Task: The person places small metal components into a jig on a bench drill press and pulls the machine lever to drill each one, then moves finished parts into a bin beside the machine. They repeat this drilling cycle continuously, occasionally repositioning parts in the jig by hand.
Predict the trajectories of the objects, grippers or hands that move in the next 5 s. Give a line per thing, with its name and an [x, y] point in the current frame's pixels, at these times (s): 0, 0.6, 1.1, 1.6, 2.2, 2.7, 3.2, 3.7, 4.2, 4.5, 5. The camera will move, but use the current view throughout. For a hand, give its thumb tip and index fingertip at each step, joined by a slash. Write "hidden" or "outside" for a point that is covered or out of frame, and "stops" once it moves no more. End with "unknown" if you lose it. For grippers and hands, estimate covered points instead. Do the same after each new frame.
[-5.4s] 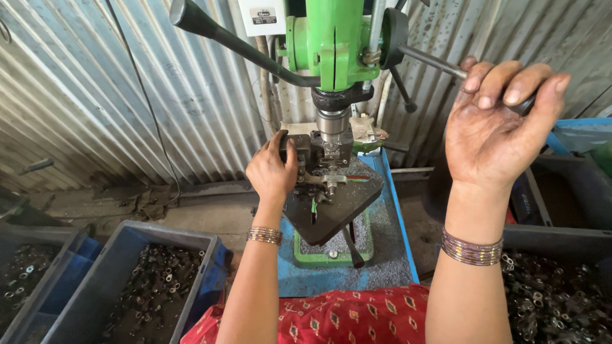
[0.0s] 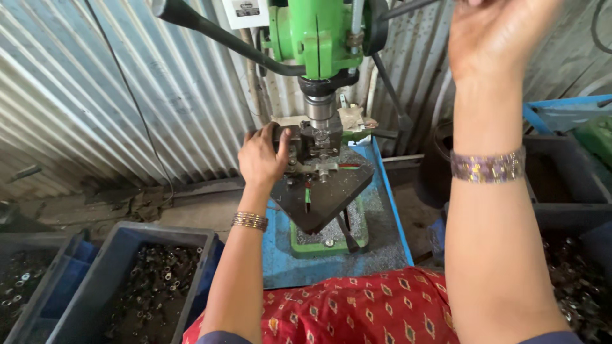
drill press feed lever: [430, 2] [438, 28] [430, 33] [425, 36] [439, 38] [440, 39] [439, 40] [438, 44] [436, 46] [433, 47] [430, 50]
left hand: [286, 130]/[272, 124] [280, 126]/[273, 124] [275, 126]/[270, 123] [272, 125]/[266, 123] [280, 125]/[274, 124] stops
right hand: outside/[510, 0] [550, 6]/[502, 46] [546, 11]/[493, 51] [533, 20]/[486, 58] [557, 33]/[505, 68] [557, 39]/[508, 73] [554, 45]/[506, 78] [551, 51]/[502, 83] [551, 53]/[501, 86] [551, 51]/[499, 82] [544, 57]/[494, 89]

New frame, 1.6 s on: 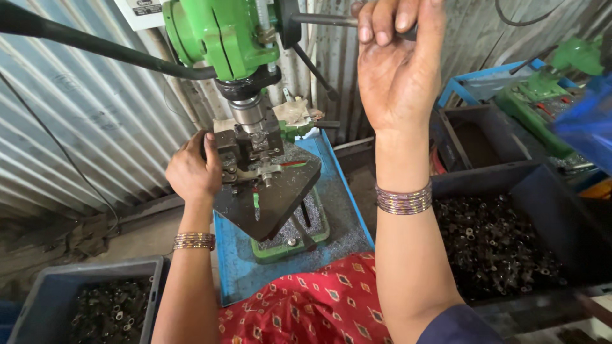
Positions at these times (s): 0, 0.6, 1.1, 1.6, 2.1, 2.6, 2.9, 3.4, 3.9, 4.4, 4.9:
drill press feed lever: [342, 21] [359, 22] [360, 22] [360, 24] [360, 28] [358, 30] [355, 32] [352, 36] [350, 41] [343, 59] outside
left hand: [210, 132]/[204, 130] [219, 131]/[213, 131] [222, 130]/[217, 131] [221, 130]/[217, 132] [222, 130]/[218, 131] [221, 130]/[216, 130] [219, 131]/[213, 130] [219, 131]/[213, 130] [217, 131]/[213, 130] [216, 132]/[208, 130] [198, 134]/[199, 148]
right hand: outside/[405, 38] [463, 8]/[425, 46] [465, 14]/[428, 51] [463, 20]/[427, 57] [461, 26]/[424, 61] [462, 28]/[424, 65] [461, 26]/[421, 61] [456, 33]/[417, 68] [447, 42]/[412, 77] [425, 68]/[399, 103] outside

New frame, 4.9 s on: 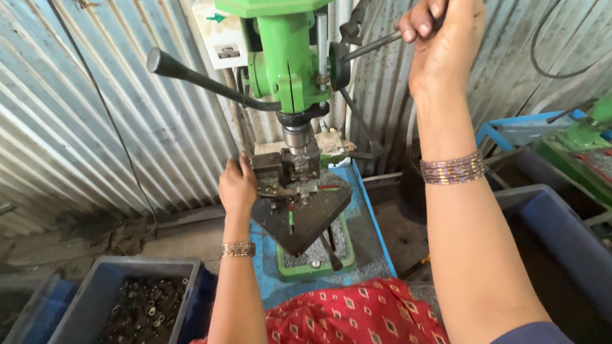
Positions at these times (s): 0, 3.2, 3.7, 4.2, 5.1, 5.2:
small metal component: hidden hidden hidden outside [294, 190] [292, 194]
left hand: [243, 153]/[242, 166] outside outside outside [328, 204]/[300, 183] [324, 200]/[298, 184]

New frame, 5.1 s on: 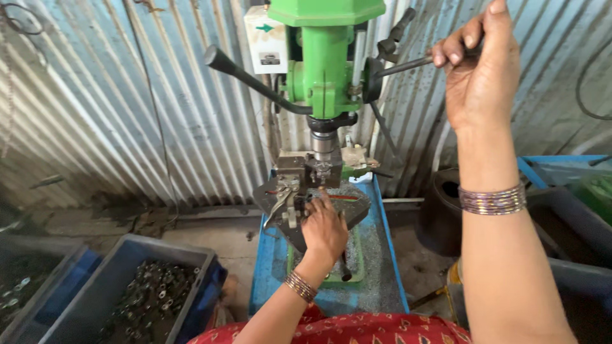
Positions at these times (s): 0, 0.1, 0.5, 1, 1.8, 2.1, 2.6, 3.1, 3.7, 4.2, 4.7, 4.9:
drill press feed lever: [414, 64] [415, 63] [408, 65] [415, 63] [408, 65] [408, 65] [435, 73] hidden hidden hidden hidden hidden
metal jig clamp lever: [281, 202] [281, 202] [281, 202] [281, 202] [281, 202] [301, 200] [308, 197] stops
small metal component: [312, 197] [309, 201] [306, 211] [320, 199] hidden hidden hidden hidden hidden hidden hidden hidden
left hand: [343, 215]/[319, 191] [340, 211]/[316, 192] [333, 220]/[327, 217] [334, 200]/[335, 195] [348, 204]/[337, 187] [281, 163]/[252, 149] [293, 158]/[286, 156] [290, 157]/[285, 155] [287, 155]/[283, 154] stops
right hand: [507, 4]/[481, 42] [505, 10]/[478, 46] [501, 21]/[475, 49] [507, 27]/[477, 58] [522, 41]/[495, 55] [527, 43]/[500, 38] [513, 74]/[483, 69] [507, 94]/[478, 91] [507, 103]/[478, 104] [505, 110]/[476, 113] [503, 110]/[476, 117] [503, 111]/[475, 118]

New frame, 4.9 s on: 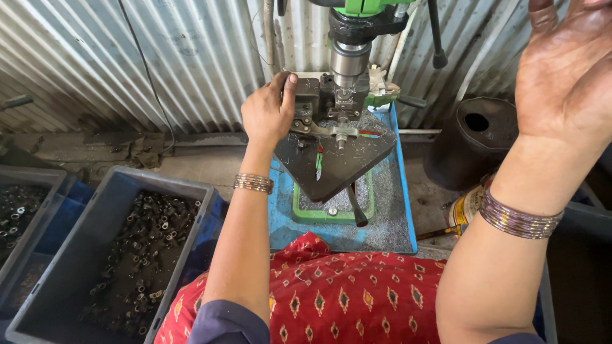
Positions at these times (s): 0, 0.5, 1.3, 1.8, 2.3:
right hand: outside/[572, 24] outside/[571, 30] outside/[567, 41] outside/[564, 51] outside/[568, 60]

